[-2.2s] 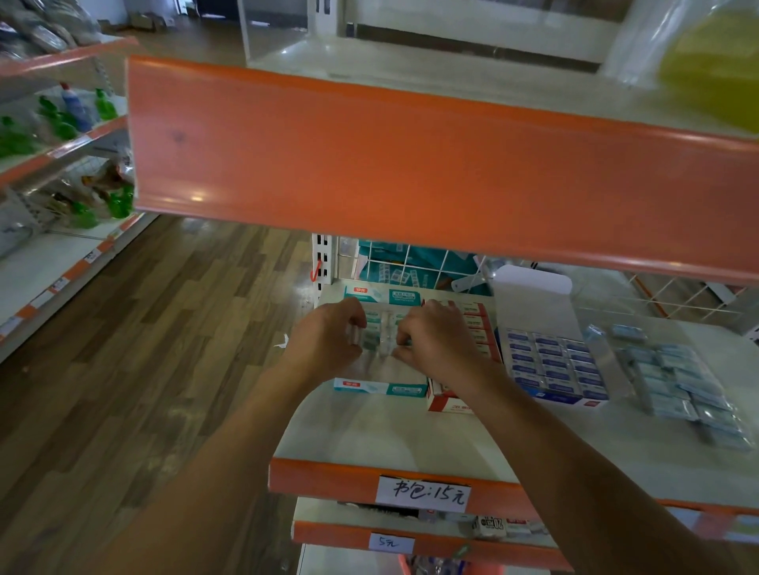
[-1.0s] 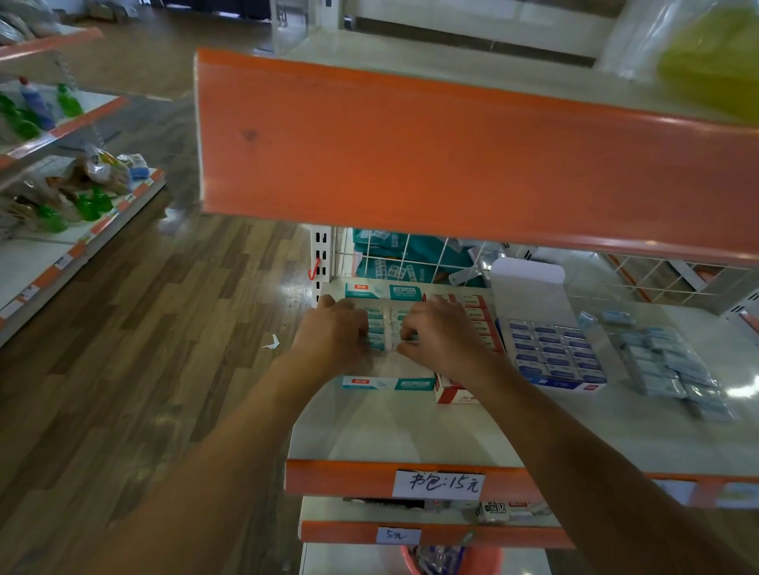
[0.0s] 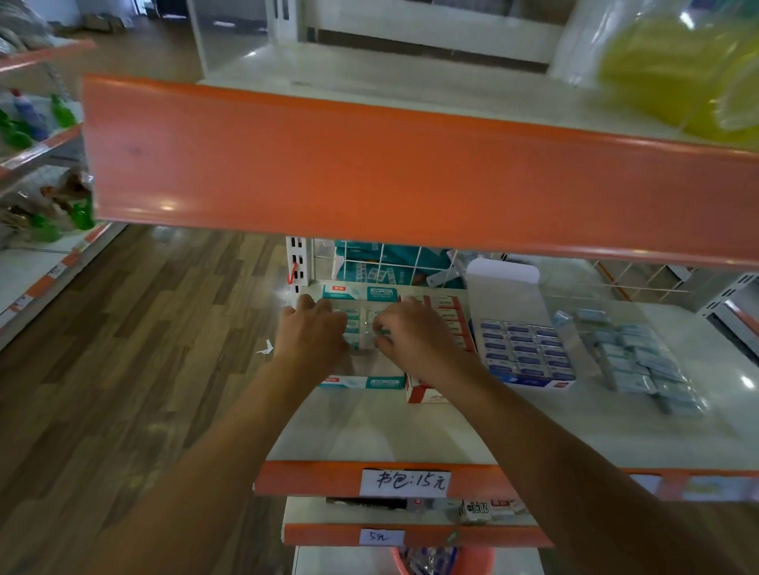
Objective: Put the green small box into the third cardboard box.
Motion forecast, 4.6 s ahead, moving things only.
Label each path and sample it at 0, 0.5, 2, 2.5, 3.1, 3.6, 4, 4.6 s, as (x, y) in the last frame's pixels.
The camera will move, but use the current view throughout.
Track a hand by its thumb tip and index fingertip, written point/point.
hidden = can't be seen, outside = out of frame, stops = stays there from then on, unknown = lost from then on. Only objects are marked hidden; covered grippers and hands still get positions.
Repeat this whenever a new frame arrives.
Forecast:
small green and white box: hidden hidden (664, 379) (589, 338) (436, 318) (362, 316) (340, 328) (344, 338)
small green and white box: hidden hidden (651, 347) (616, 321) (480, 319) (424, 322) (377, 344) (382, 354)
left hand: (350, 334)/(343, 320) (512, 317)/(500, 316) (654, 381)/(649, 363) (576, 343)/(569, 322) (434, 324)/(428, 315) (359, 322)/(353, 311) (339, 333)/(334, 321) (346, 344)/(339, 327)
right hand: (374, 332)/(376, 323) (530, 334)/(525, 312) (665, 361)/(660, 335) (613, 330)/(618, 311) (470, 332)/(490, 314) (413, 329)/(414, 305) (373, 351)/(370, 331) (376, 362)/(374, 345)

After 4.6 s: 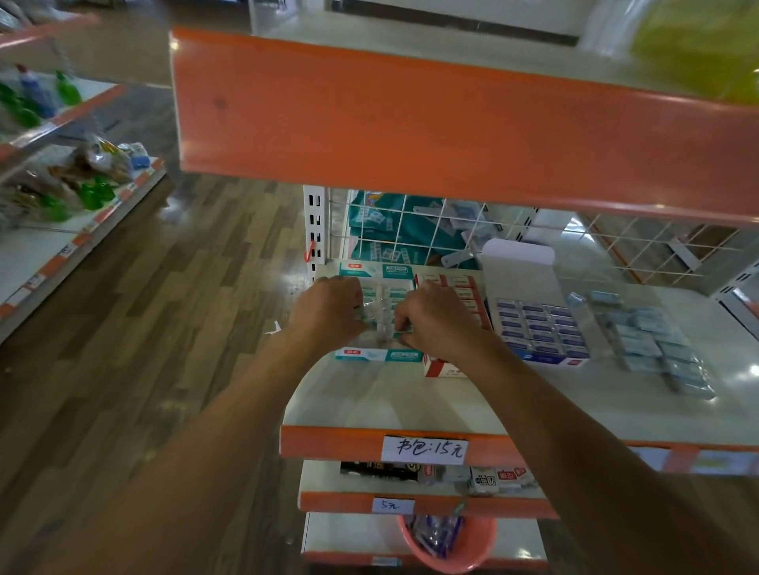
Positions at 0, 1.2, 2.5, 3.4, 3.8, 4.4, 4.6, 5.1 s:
small green and white box: hidden hidden hidden hidden hidden (660, 365) (664, 380) (639, 328)
small green and white box: hidden hidden hidden hidden (684, 367) (686, 366) (691, 358) (681, 324)
left hand: (366, 319)/(360, 302) (362, 337)/(357, 317) (383, 320)/(381, 304) (640, 333)/(630, 329) (671, 356)/(652, 349) (658, 363)/(644, 352) (669, 378)/(654, 361) (646, 334)/(633, 325)
right hand: (395, 338)/(392, 321) (389, 330)/(397, 324) (398, 325)/(397, 300) (650, 344)/(640, 325) (680, 377)/(682, 367) (680, 380)/(687, 365) (685, 372)/(683, 351) (678, 334)/(700, 323)

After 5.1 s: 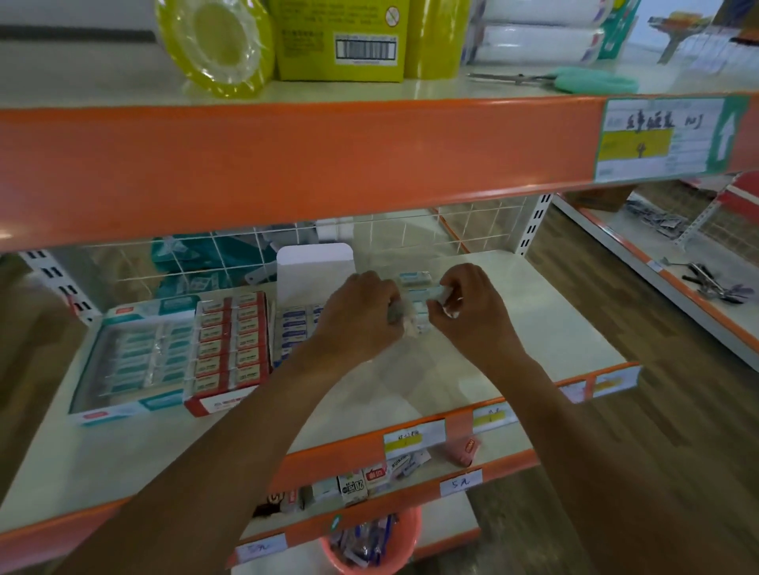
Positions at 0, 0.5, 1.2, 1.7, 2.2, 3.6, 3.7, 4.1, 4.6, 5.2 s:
small green and white box: (396, 309) (277, 313) (101, 360) (71, 377) (76, 376) (89, 373) (89, 372) (87, 379) (96, 398) (99, 397)
small green and white box: (434, 295) (338, 301) (162, 348) (166, 369) (143, 370) (149, 383) (152, 383) (156, 381) stops
left hand: (400, 314)/(393, 307) (292, 317)/(283, 304) (110, 361)/(113, 355) (105, 373)/(91, 363) (99, 375)/(99, 353) (105, 366)/(118, 350) (106, 366)/(118, 350) (106, 385)/(105, 363) (96, 378)/(112, 367) (106, 375)/(113, 364)
right hand: (435, 305)/(446, 291) (336, 316)/(341, 282) (160, 354)/(162, 332) (167, 379)/(169, 345) (165, 371)/(140, 360) (157, 384)/(155, 382) (161, 384)/(158, 379) (165, 380)/(159, 370) stops

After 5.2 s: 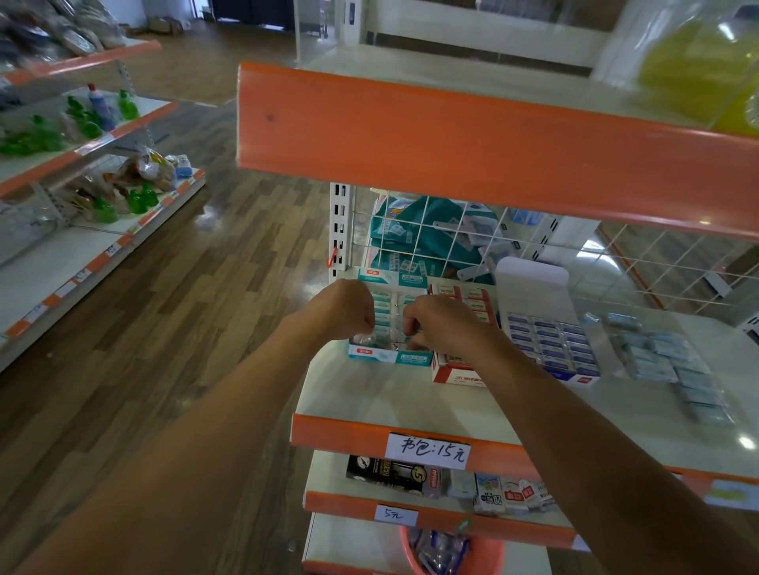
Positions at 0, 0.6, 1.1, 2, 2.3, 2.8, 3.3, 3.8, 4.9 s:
small green and white box: hidden hidden hidden hidden hidden (704, 367) (616, 327) (495, 311) (376, 292)
small green and white box: hidden hidden hidden hidden (695, 389) (705, 371) (644, 330) (534, 320) (403, 297)
left hand: (370, 322)/(370, 314) (371, 333)/(375, 324) (442, 300)/(439, 291) (687, 369)/(675, 360) (663, 374)/(663, 356) (670, 371)/(665, 353) (591, 333)/(586, 315) (482, 316)/(476, 310) (371, 306)/(373, 285)
right hand: (407, 343)/(403, 331) (408, 341)/(405, 327) (476, 312)/(476, 301) (700, 402)/(700, 375) (700, 400)/(694, 382) (700, 380)/(702, 363) (636, 336)/(637, 312) (529, 330)/(537, 311) (405, 297)/(413, 288)

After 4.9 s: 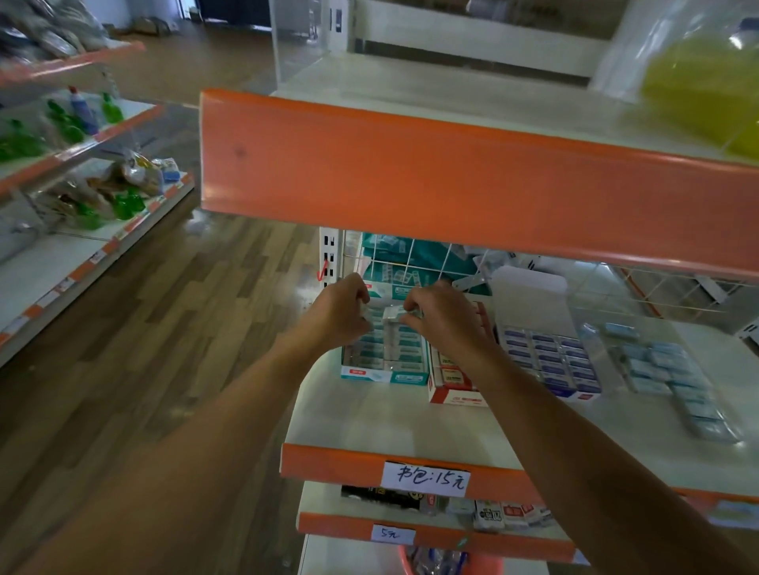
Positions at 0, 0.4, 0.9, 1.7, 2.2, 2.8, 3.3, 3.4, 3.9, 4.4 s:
small green and white box: (369, 311) (371, 307) (374, 309) (376, 308) (388, 311) (403, 315) hidden hidden hidden hidden
small green and white box: (397, 313) (401, 311) (404, 310) (408, 310) (419, 313) (435, 318) hidden hidden hidden hidden
small green and white box: hidden hidden hidden hidden hidden hidden (714, 431) (720, 434) outside (740, 391)
left hand: (363, 323)/(365, 301) (363, 318)/(367, 299) (363, 308)/(373, 300) (369, 299)/(370, 299) (440, 292)/(438, 283) (663, 360)/(650, 353) (719, 404)/(708, 397) (715, 406)/(710, 401) (714, 416)/(700, 409) (711, 398)/(712, 370)
right hand: (399, 313)/(407, 303) (400, 311)/(407, 302) (404, 311)/(408, 307) (404, 306)/(408, 307) (455, 308)/(458, 293) (670, 385)/(675, 359) (715, 437)/(721, 426) (720, 440)/(731, 432) outside (736, 398)/(738, 374)

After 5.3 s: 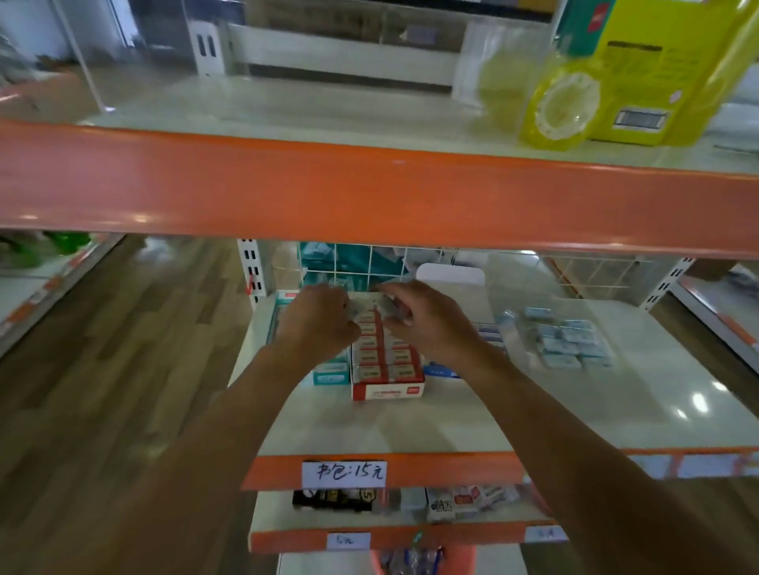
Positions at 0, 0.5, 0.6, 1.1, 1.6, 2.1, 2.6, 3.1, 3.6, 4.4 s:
small green and white box: (355, 309) (301, 316) (299, 321) (294, 325) (297, 326) (295, 322) (299, 325) (297, 327) (304, 325) (315, 323)
small green and white box: (390, 308) (334, 320) (335, 325) (328, 327) (329, 328) (331, 325) (331, 326) (332, 326) (337, 325) (345, 324)
left hand: (350, 318)/(344, 318) (296, 324)/(286, 325) (291, 328)/(282, 328) (289, 330)/(279, 327) (291, 331)/(284, 328) (295, 331)/(293, 308) (294, 322)/(296, 316) (295, 322)/(304, 316) (359, 298)/(362, 293) (542, 346)/(545, 339)
right hand: (383, 317)/(378, 286) (332, 330)/(340, 315) (329, 333)/(338, 322) (321, 330)/(325, 316) (321, 327)/(327, 320) (324, 326)/(328, 321) (323, 326)/(328, 321) (328, 321)/(327, 312) (384, 309)/(386, 297) (587, 351)/(580, 330)

